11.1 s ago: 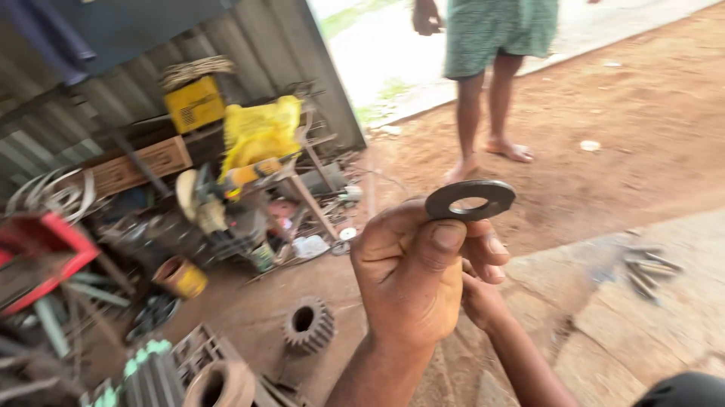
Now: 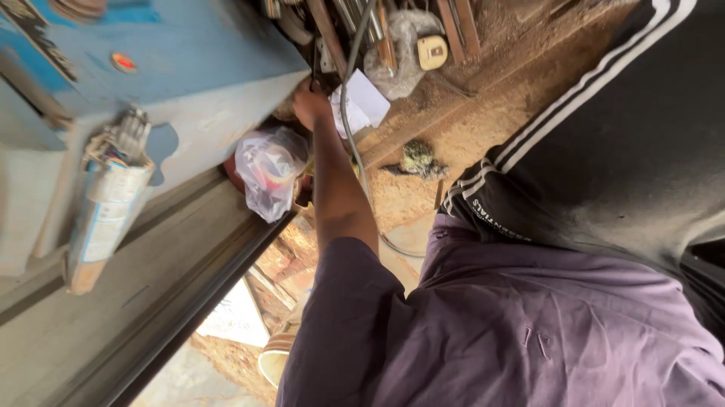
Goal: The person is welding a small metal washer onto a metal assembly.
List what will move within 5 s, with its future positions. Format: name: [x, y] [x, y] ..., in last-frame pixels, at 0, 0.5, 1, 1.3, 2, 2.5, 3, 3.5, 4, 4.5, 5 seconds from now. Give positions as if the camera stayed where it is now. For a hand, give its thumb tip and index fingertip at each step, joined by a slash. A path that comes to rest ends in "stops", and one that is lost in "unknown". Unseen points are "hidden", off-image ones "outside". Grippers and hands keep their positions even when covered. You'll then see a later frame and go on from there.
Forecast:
left hand: [317, 82]/[310, 80] [358, 89]/[351, 87] [395, 112]/[385, 99] outside outside outside outside outside outside outside outside

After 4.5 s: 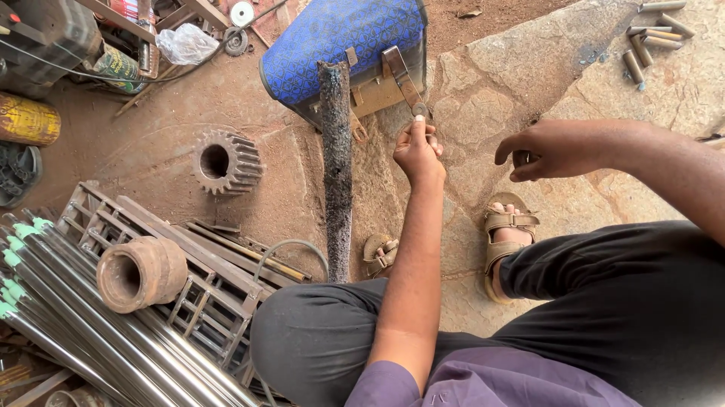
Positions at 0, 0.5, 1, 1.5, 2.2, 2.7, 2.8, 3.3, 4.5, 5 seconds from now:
small metal washer: [420, 111] [420, 112] [418, 115] [419, 113] [420, 111] [420, 109] [422, 107] [442, 96] [303, 91] [320, 69]
welding electrode holder: hidden hidden hidden hidden hidden hidden hidden hidden [714, 255] outside
left hand: [421, 119]/[425, 123] [421, 120]/[425, 127] [419, 122]/[422, 131] [420, 119]/[423, 131] [419, 119]/[423, 128] [421, 116]/[425, 127] [420, 117]/[424, 127] [439, 106]/[441, 104] [307, 93]/[310, 101] unknown
right hand: [505, 179]/[498, 163] [506, 180]/[498, 164] [508, 180]/[500, 165] [509, 178]/[502, 165] [509, 178]/[503, 164] [511, 174]/[502, 160] [511, 177]/[501, 162] [535, 140]/[512, 128] [683, 256]/outside [684, 227]/[706, 233]

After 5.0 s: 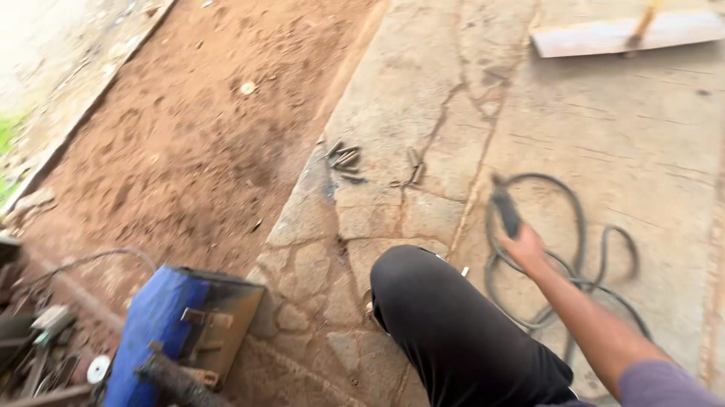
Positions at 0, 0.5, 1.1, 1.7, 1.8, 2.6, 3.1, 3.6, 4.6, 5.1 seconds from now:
small metal washer: outside [153, 389] outside outside outside outside outside outside [190, 379] [199, 361]
welding electrode holder: [506, 211] [273, 190] [308, 258] [294, 300] [299, 294] [301, 299] [302, 300] [306, 296] [341, 278] [334, 260]
right hand: [500, 240]/[516, 229] [315, 183]/[299, 176] [333, 273]/[325, 248] [320, 310]/[311, 287] [324, 305]/[315, 281] [329, 299]/[312, 279] [329, 298]/[314, 280] [334, 297]/[317, 276] [366, 274]/[354, 261] [362, 260]/[353, 249]

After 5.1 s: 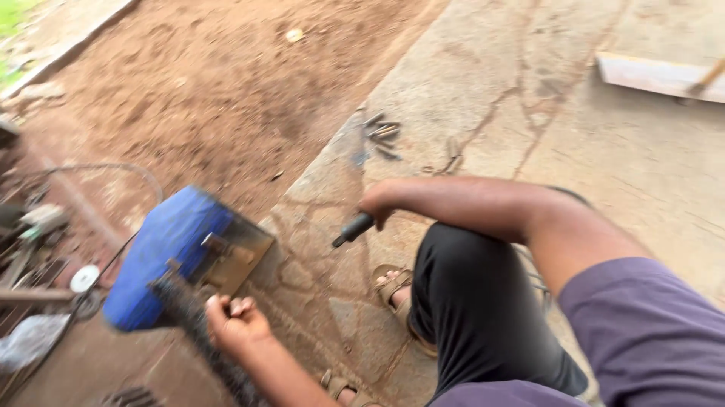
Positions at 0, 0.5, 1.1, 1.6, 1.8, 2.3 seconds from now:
small metal washer: [210, 293] [217, 284] [239, 268] [287, 247] [280, 249] [305, 240]
welding electrode holder: [356, 227] [360, 228] [358, 225] [359, 224] [358, 225] [377, 222]
left hand: [207, 300]/[214, 303] [215, 289]/[217, 286] [237, 275]/[242, 269] [288, 252]/[291, 265] [283, 256]/[285, 264] [302, 247]/[301, 248]
right hand: [384, 232]/[376, 221] [390, 229]/[384, 216] [388, 227]/[380, 213] [387, 228]/[382, 213] [385, 229]/[384, 213] [400, 230]/[405, 214]

